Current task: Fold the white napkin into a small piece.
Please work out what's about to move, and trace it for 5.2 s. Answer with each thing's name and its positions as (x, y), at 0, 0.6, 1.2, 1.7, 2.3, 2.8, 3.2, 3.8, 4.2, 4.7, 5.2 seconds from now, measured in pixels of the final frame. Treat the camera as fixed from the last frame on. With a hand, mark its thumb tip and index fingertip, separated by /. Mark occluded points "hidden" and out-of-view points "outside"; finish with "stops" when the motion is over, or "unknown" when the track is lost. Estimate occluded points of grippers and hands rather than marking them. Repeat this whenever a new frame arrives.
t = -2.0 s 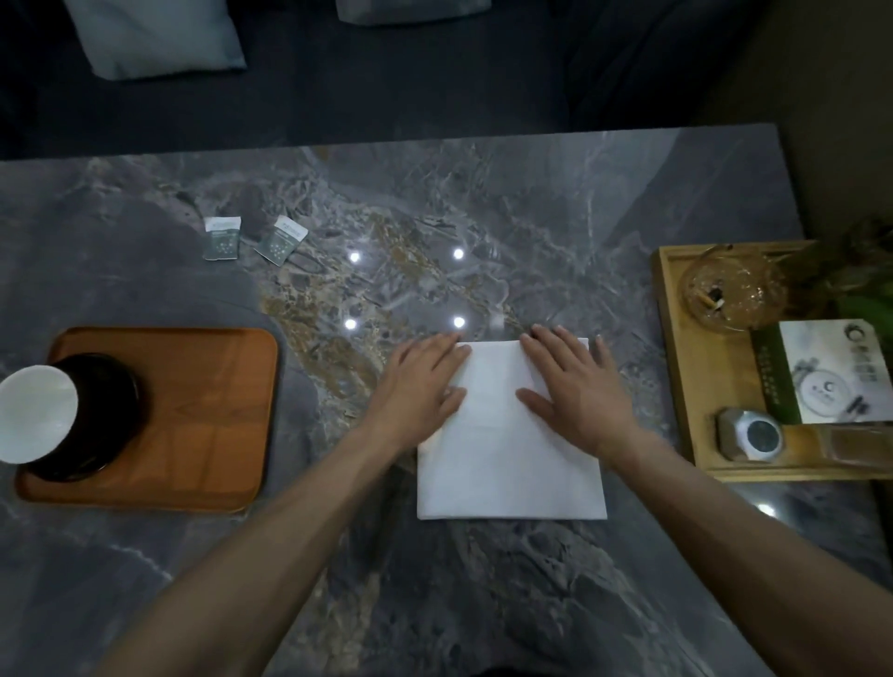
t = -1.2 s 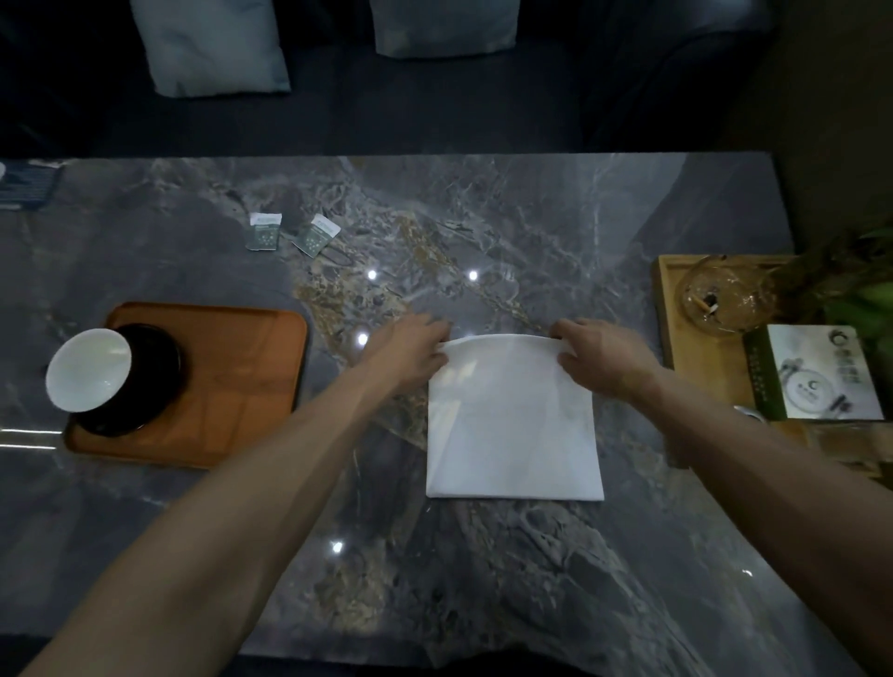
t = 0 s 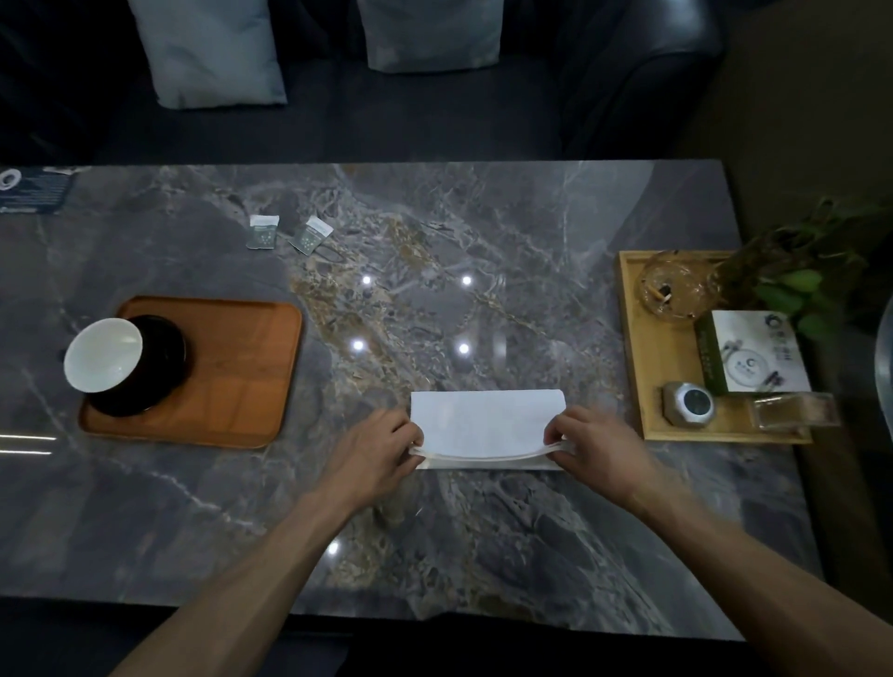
white napkin: (488, 430) (489, 431) (487, 429) (485, 430) (485, 430) (485, 430) (485, 430) (487, 434) (488, 433) (490, 435) (549, 431)
left hand: (416, 461)/(412, 448) (420, 467)/(415, 452) (475, 437)/(464, 438) (472, 430)/(460, 393) (448, 438)/(431, 392) (472, 435)/(457, 389) (450, 434)/(434, 382) (431, 430)/(418, 389) (427, 431)/(411, 413) (439, 430)/(431, 414) (534, 435)/(515, 407)
right hand: (554, 452)/(549, 441) (545, 474)/(547, 457) (504, 431)/(507, 407) (497, 434)/(502, 394) (516, 436)/(528, 392) (505, 432)/(515, 390) (515, 430)/(527, 384) (526, 436)/(538, 387) (547, 467)/(568, 418) (547, 488)/(566, 439) (543, 490)/(573, 439)

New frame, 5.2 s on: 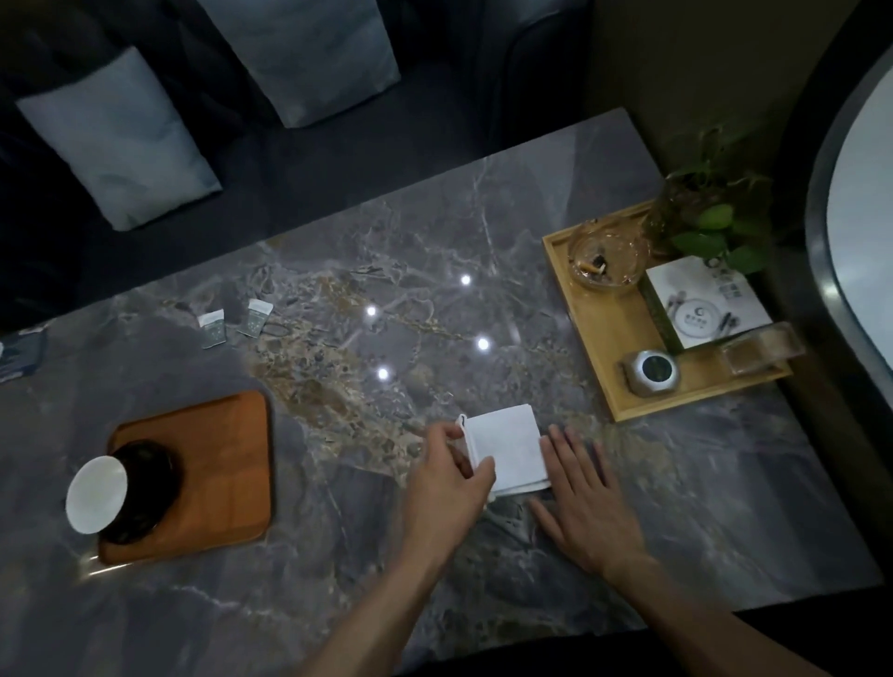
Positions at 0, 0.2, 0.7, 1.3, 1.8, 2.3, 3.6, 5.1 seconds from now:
white napkin: (505, 449) (510, 443) (498, 443) (500, 444) (501, 445) (501, 445) (517, 509) (122, 600)
left hand: (492, 458)/(465, 436) (523, 450)/(496, 424) (540, 434)/(519, 416) (508, 471)/(517, 435) (496, 469)/(480, 427) (505, 465)/(481, 420) (481, 523)/(479, 509) (48, 580)/(97, 566)
right hand: (533, 501)/(550, 439) (535, 502)/(548, 441) (538, 501)/(547, 443) (544, 504)/(533, 448) (499, 455)/(492, 414) (515, 453)/(509, 406) (523, 509)/(518, 478) (139, 531)/(150, 551)

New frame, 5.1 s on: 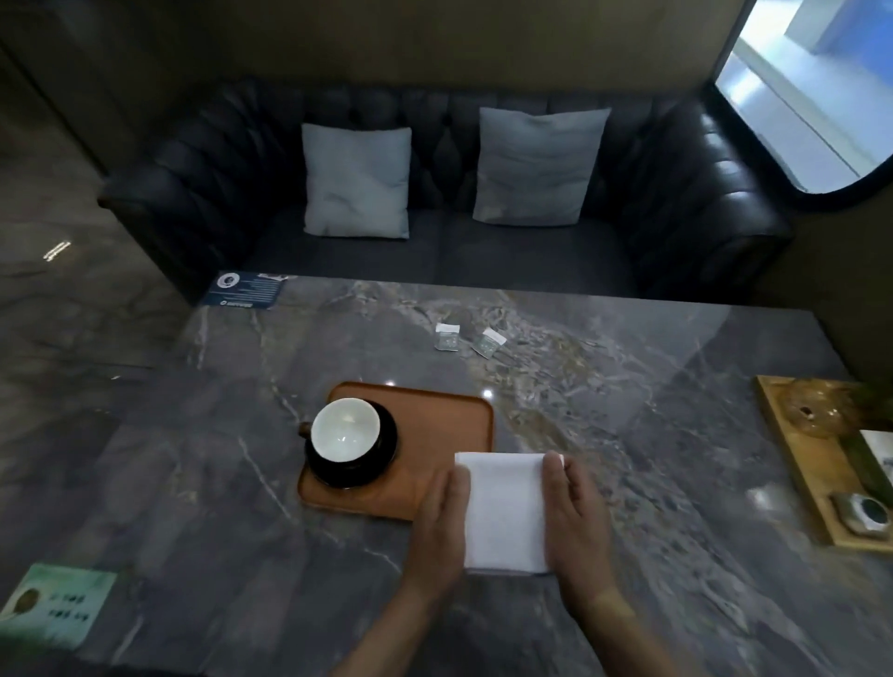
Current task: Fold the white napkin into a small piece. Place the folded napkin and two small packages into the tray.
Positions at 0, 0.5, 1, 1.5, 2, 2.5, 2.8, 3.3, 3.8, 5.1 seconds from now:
white napkin: (505, 512) (442, 519) (441, 505) (445, 485) (452, 477) (451, 479) stops
left hand: (464, 467)/(484, 475) (406, 477)/(408, 501) (411, 463)/(416, 475) (418, 495)/(415, 452) (427, 486)/(423, 446) (421, 510)/(420, 488) (416, 510)/(419, 491) (415, 513)/(419, 501) (413, 508)/(418, 497) (428, 416)/(426, 407)
right hand: (550, 457)/(538, 479) (482, 475)/(482, 499) (470, 482)/(472, 481) (467, 501)/(481, 459) (472, 495)/(487, 461) (475, 521)/(478, 493) (476, 520)/(476, 499) (475, 523)/(476, 514) (472, 526)/(472, 519) (491, 422)/(491, 416)

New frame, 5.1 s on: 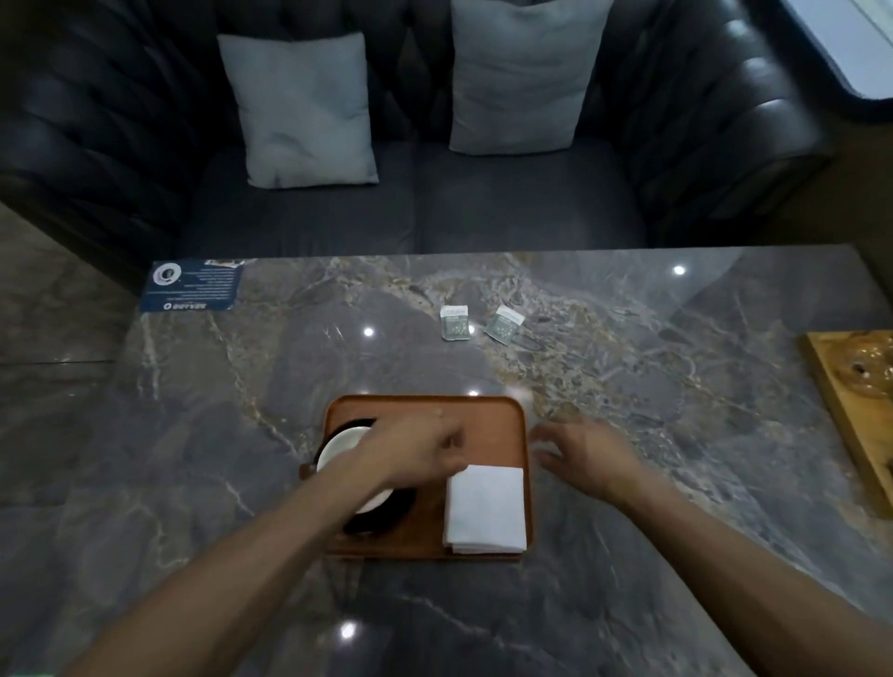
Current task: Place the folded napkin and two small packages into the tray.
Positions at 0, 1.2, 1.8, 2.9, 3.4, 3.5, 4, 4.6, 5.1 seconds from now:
small clear packet with white top: (455, 322) (457, 321) (444, 330) (455, 415) (461, 422) (463, 422) (466, 421) stops
small clear packet with white top: (504, 325) (504, 323) (519, 340) (501, 424) stops
left hand: (462, 450)/(455, 433) (459, 331)/(454, 309) (439, 332)/(437, 325) (454, 403)/(453, 398) (457, 407)/(453, 402) (459, 408)/(454, 397) (467, 425)/(459, 399) (468, 428)/(469, 400) (472, 429)/(470, 401)
right hand: (534, 441)/(530, 428) (499, 328)/(513, 314) (523, 346)/(525, 339) (505, 414)/(500, 407) (500, 419)/(503, 401) (501, 421)/(505, 401) (503, 446)/(505, 413) stops

